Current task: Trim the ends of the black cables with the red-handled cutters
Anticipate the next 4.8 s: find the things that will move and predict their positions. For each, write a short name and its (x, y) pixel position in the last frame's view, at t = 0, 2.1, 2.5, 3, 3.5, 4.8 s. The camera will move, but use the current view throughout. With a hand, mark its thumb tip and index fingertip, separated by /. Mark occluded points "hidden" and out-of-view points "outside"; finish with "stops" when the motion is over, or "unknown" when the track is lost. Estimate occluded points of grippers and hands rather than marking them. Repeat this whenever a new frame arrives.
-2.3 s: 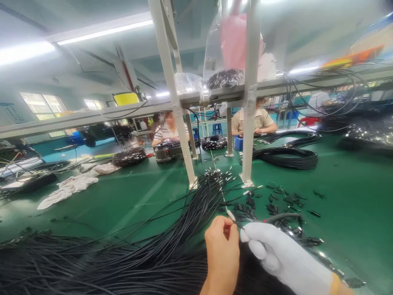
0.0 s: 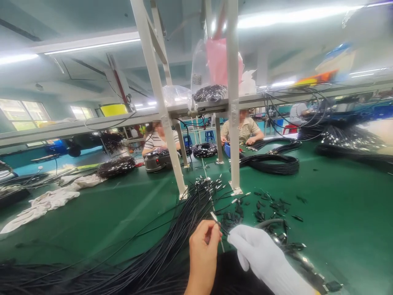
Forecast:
black cable with metal plug: (221, 227) (231, 239) (235, 227) (231, 233) (228, 231) (231, 235)
left hand: (218, 225)/(222, 233) (200, 224)/(207, 237) (220, 227)/(223, 227) (235, 233)/(232, 239) (231, 234)/(227, 238) (230, 236)/(235, 248)
right hand: (227, 236)/(240, 255) (237, 243)/(235, 246) (234, 229)/(239, 240) (232, 234)/(232, 247) (228, 230)/(223, 234) (225, 238)/(229, 252)

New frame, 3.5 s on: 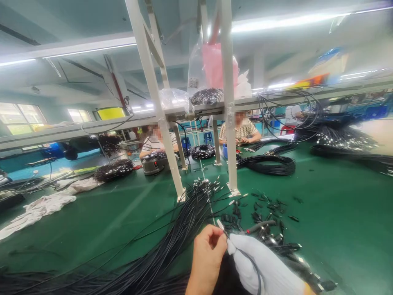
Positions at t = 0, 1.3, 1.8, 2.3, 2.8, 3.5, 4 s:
black cable with metal plug: (226, 234) (229, 238) (228, 242) (229, 240) (225, 239) (258, 208) (264, 205)
left hand: (228, 237)/(225, 241) (227, 238)/(232, 251) (224, 245)/(227, 255) (212, 235)/(214, 244) (228, 235)/(230, 247) (246, 257)/(249, 251) (224, 241)/(233, 245)
right hand: (226, 233)/(221, 237) (222, 241)/(227, 255) unknown

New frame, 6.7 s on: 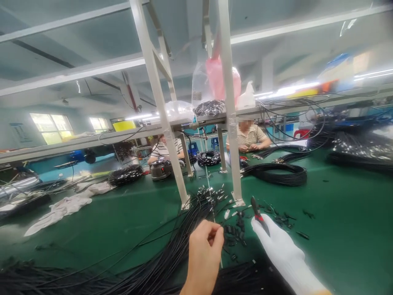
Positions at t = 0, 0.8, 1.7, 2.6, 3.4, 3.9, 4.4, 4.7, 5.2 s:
red-handled cutters: hidden (247, 224) hidden hidden (253, 224) (242, 234) (241, 233) (240, 235) (234, 243)
black cable with metal plug: hidden hidden (196, 230) (207, 248) (179, 226) (224, 232) (211, 235) (206, 239) (205, 239)
left hand: (222, 225)/(224, 238) (215, 227)/(219, 236) (200, 229)/(204, 234) (204, 245)/(206, 252) (178, 226)/(182, 226) (219, 241)/(219, 235) (217, 231)/(216, 240) (206, 233)/(205, 242) (209, 236)/(208, 241)

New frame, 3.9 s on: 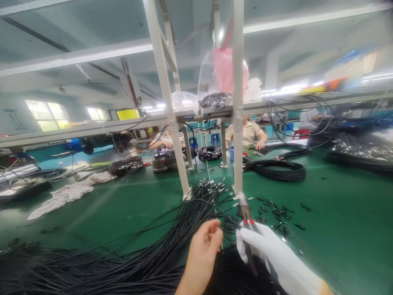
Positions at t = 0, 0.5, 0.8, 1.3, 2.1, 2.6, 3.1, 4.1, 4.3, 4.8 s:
red-handled cutters: (247, 220) (244, 221) (243, 223) (237, 229) (235, 235) (235, 236) stops
black cable with metal plug: (227, 220) (215, 222) (209, 226) (209, 226) (211, 225) (210, 226) stops
left hand: (223, 228)/(221, 224) (222, 218)/(219, 228) (211, 220)/(208, 229) (213, 223)/(211, 229) (214, 221)/(216, 227) (214, 221)/(214, 228) (212, 221)/(213, 229) stops
right hand: (236, 229)/(242, 245) (242, 226)/(241, 227) (244, 227)/(242, 218) (242, 231)/(240, 215) (243, 235)/(239, 220) (242, 238)/(239, 225) (242, 239)/(239, 232) stops

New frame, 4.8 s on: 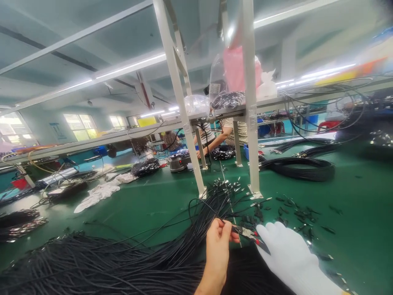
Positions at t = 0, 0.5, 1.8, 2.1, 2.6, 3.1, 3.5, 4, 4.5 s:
black cable with metal plug: (227, 224) (228, 224) (229, 224) (229, 225) (229, 222) (231, 229) stops
left hand: (231, 219)/(231, 229) (233, 217)/(232, 228) (236, 225)/(232, 226) (234, 225)/(231, 227) (236, 221)/(232, 224) (235, 226)/(233, 224) (237, 228)/(237, 226) (237, 228)/(237, 225) (241, 231)/(239, 232)
right hand: (262, 238)/(259, 233) (262, 239)/(262, 236) (262, 242)/(263, 241) (261, 243)/(262, 243) (259, 239)/(262, 239) (261, 236)/(257, 222) stops

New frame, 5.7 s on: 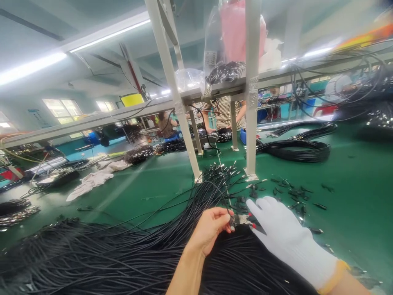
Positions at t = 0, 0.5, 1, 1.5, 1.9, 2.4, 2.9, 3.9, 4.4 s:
red-handled cutters: (249, 220) (249, 222) (249, 222) (250, 222) (251, 213) (247, 218) stops
black cable with metal plug: (230, 217) (230, 218) (229, 218) (230, 217) (224, 209) stops
left hand: (238, 216)/(235, 216) (239, 219)/(234, 222) (239, 218)/(233, 222) (236, 216)/(234, 217) (228, 205)/(224, 206) (231, 206)/(226, 207) (230, 205)/(224, 209) stops
right hand: (255, 220)/(250, 203) (254, 225)/(251, 205) (253, 224)/(258, 219) (255, 226)/(258, 223) (254, 214)/(261, 216) (252, 219)/(254, 212) (249, 219)/(257, 218) stops

